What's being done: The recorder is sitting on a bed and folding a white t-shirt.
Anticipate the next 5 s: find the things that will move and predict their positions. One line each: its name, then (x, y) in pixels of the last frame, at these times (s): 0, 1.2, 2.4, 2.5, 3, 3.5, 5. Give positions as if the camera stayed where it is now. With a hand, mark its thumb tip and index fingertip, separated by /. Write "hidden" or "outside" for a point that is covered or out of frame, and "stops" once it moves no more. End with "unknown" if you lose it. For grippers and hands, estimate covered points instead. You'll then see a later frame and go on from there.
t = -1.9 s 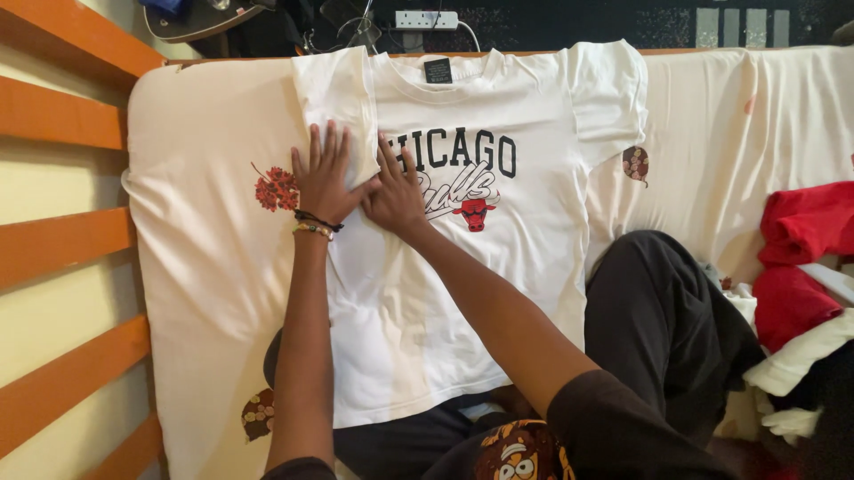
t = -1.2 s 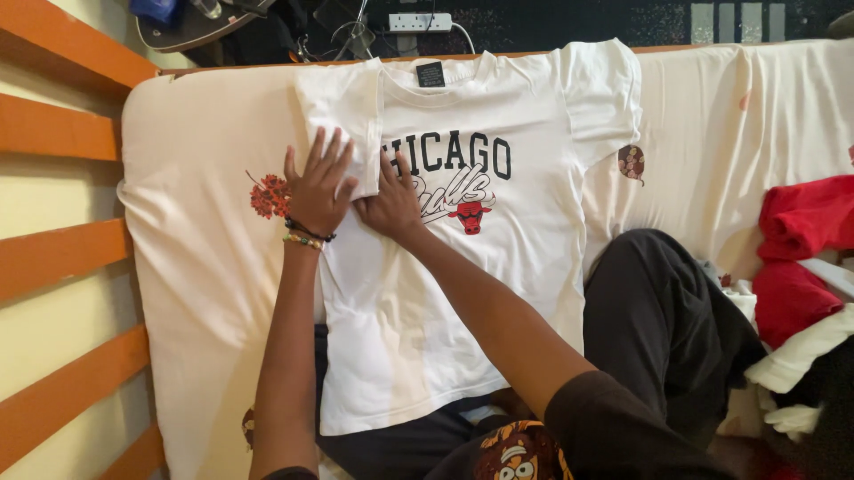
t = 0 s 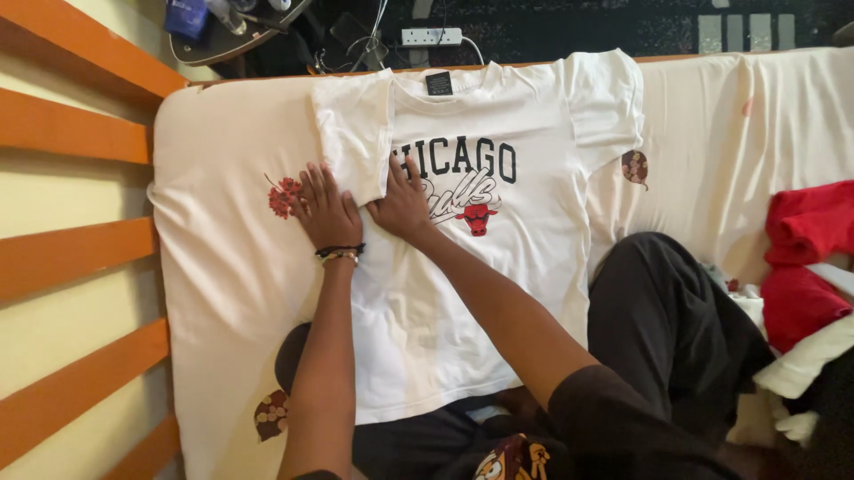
white Chicago Bulls t-shirt: (464, 240) (454, 254) (461, 248) (462, 250) (462, 257) (457, 256) (457, 265)
left hand: (346, 193)/(322, 165) (349, 199)/(337, 169) (343, 200)/(328, 169) (343, 201)/(328, 170) (344, 205)/(329, 176) (419, 281)/(396, 253) (460, 343)/(442, 311)
right hand: (363, 196)/(368, 165) (319, 94)/(322, 83) (392, 238)/(407, 202) (400, 254)/(414, 220) (402, 262)/(415, 226) (412, 284)/(413, 248) (474, 322)/(488, 284)

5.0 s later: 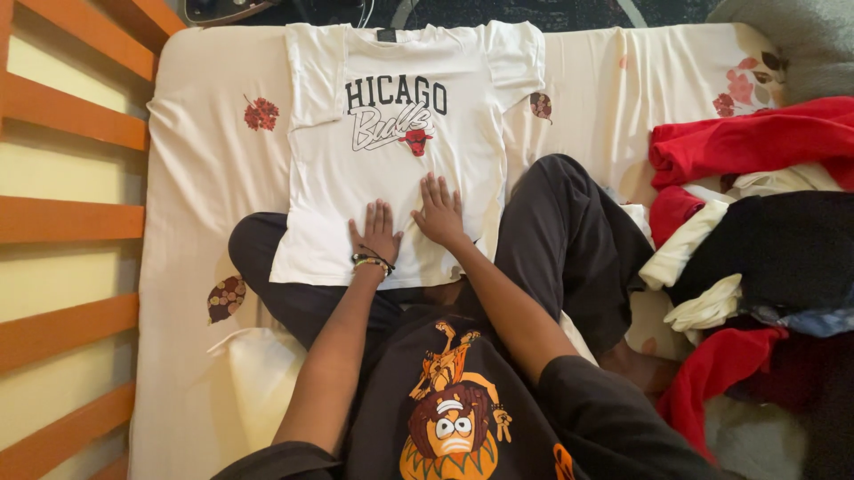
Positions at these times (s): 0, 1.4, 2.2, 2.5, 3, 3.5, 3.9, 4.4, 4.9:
white Chicago Bulls t-shirt: (398, 157) (408, 143) (408, 150) (411, 150) (416, 142) (417, 135) (416, 135) (409, 143) (409, 142)
left hand: (400, 232)/(386, 203) (448, 139)/(426, 102) (473, 95)/(449, 60) (478, 69)/(454, 36) (484, 61)/(457, 27) (469, 74)/(466, 51) (464, 70)/(462, 47) (432, 90)/(418, 58) (429, 93)/(416, 62)
right hand: (412, 211)/(425, 177) (426, 88)/(442, 59) (498, 53)/(521, 34) (526, 51)/(554, 38) (512, 40)/(523, 36) (481, 45)/(479, 33) (466, 48)/(475, 27) (432, 45)/(445, 25) (423, 55)/(421, 30)

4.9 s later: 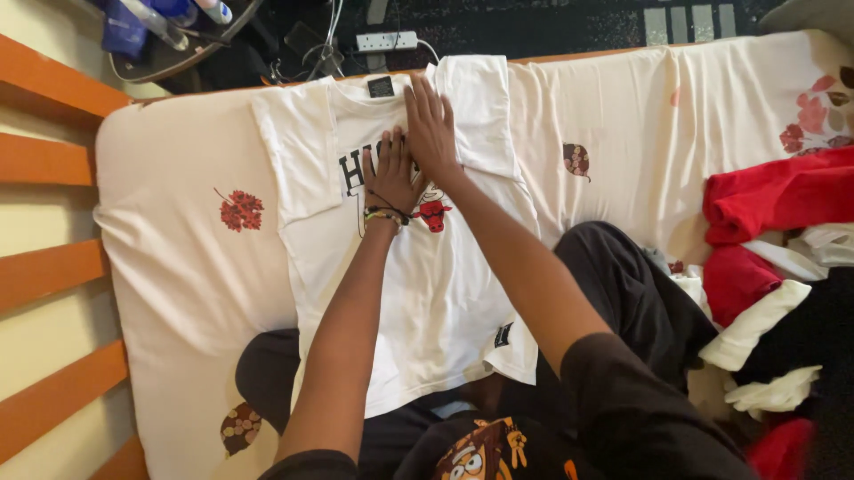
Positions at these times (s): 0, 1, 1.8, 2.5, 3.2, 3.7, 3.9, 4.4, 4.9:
left hand: (427, 171)/(406, 133) (405, 266)/(382, 236) (408, 290)/(382, 261) (408, 289)/(384, 258) (410, 291)/(385, 261) (410, 290)/(385, 260) (410, 290)/(385, 259) (406, 285)/(378, 252) (399, 269)/(369, 235)
right hand: (414, 121)/(409, 92) (429, 277)/(441, 244) (435, 289)/(445, 256) (432, 289)/(443, 254) (432, 288)/(444, 253) (433, 288)/(444, 253) (432, 289)/(444, 254) (434, 281)/(454, 246) (428, 256)/(451, 219)

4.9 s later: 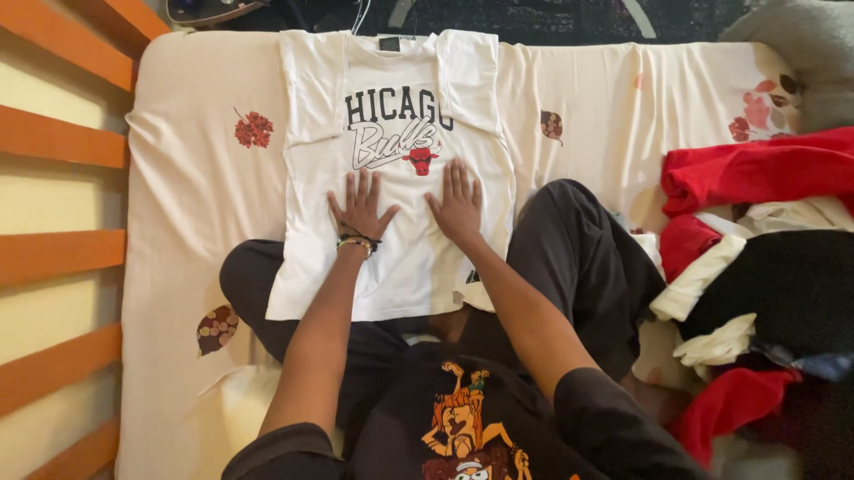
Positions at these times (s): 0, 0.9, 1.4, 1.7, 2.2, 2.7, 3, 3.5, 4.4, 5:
left hand: (398, 208)/(375, 172) (358, 126)/(325, 91) (358, 123)/(325, 92) (356, 120)/(327, 91) (355, 121)/(333, 90) (354, 124)/(331, 94) (373, 162)/(351, 133) (405, 224)/(381, 194) (425, 259)/(404, 224) (435, 269)/(418, 233)
right hand: (426, 194)/(449, 163) (383, 147)/(397, 110) (360, 106)/(367, 76) (362, 80)/(359, 52) (364, 43)/(363, 34) (374, 108)/(390, 76) (401, 165)/(417, 131) (446, 198)/(467, 173) (488, 203)/(490, 177) (483, 216)/(509, 186)

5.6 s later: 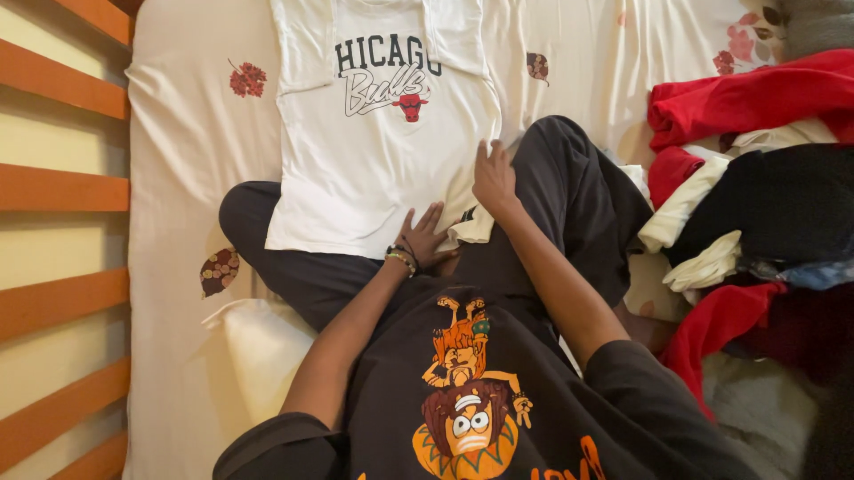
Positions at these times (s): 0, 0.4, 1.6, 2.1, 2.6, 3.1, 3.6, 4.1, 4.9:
white Chicago Bulls t-shirt: (387, 127) (386, 131) (388, 132) (390, 123) (389, 132) (399, 152) (396, 115) (390, 66) (390, 70)
left hand: (457, 254)/(458, 221) (445, 243)/(449, 230) (359, 237)/(367, 224) (286, 226)/(294, 207) (250, 259)/(268, 241) (233, 287)/(247, 274) (225, 195)/(229, 185) (236, 52)/(231, 55) (269, 10)/(263, 18)
right hand: (485, 174)/(489, 136) (452, 258)/(463, 237) (505, 209)/(498, 206) (533, 184)/(531, 183) (556, 204)/(544, 200) (578, 245)/(561, 242) (583, 168)/(574, 161) (555, 41)/(561, 34) outside

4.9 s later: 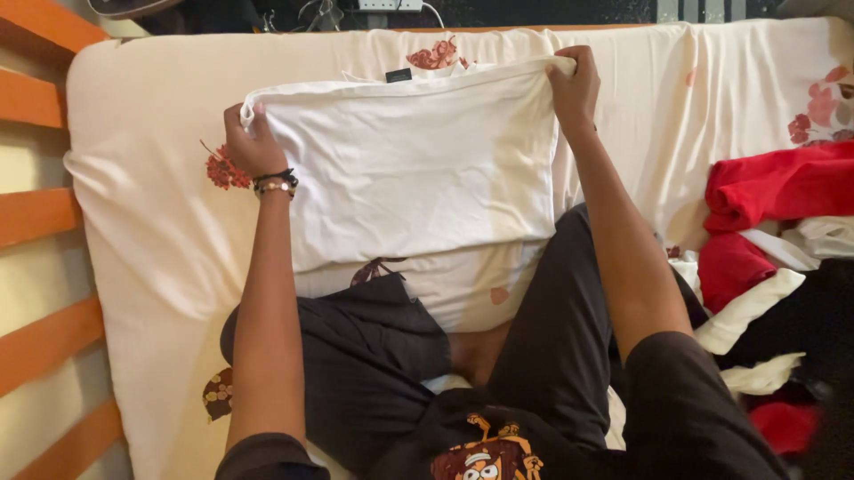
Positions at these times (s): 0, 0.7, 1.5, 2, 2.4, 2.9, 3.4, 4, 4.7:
white Chicago Bulls t-shirt: (411, 167) (407, 165) (400, 159) (401, 163) (401, 162) (413, 169) (411, 155) (381, 204) (429, 133)
left hand: (257, 101)/(249, 107) (339, 127)/(294, 101) (400, 133)/(384, 97) (400, 121)/(378, 88) (394, 168)/(369, 135) (352, 227)/(311, 210) (398, 254)/(355, 236) (454, 185)/(458, 146) (366, 157)/(364, 95)
right hand: (551, 66)/(561, 57) (491, 106)/(516, 72) (404, 137)/(408, 99) (401, 123)/(419, 88) (450, 120)/(485, 91) (518, 180)/(556, 162) (526, 199)/(530, 202) (473, 218)/(476, 192) (428, 246)/(431, 235)

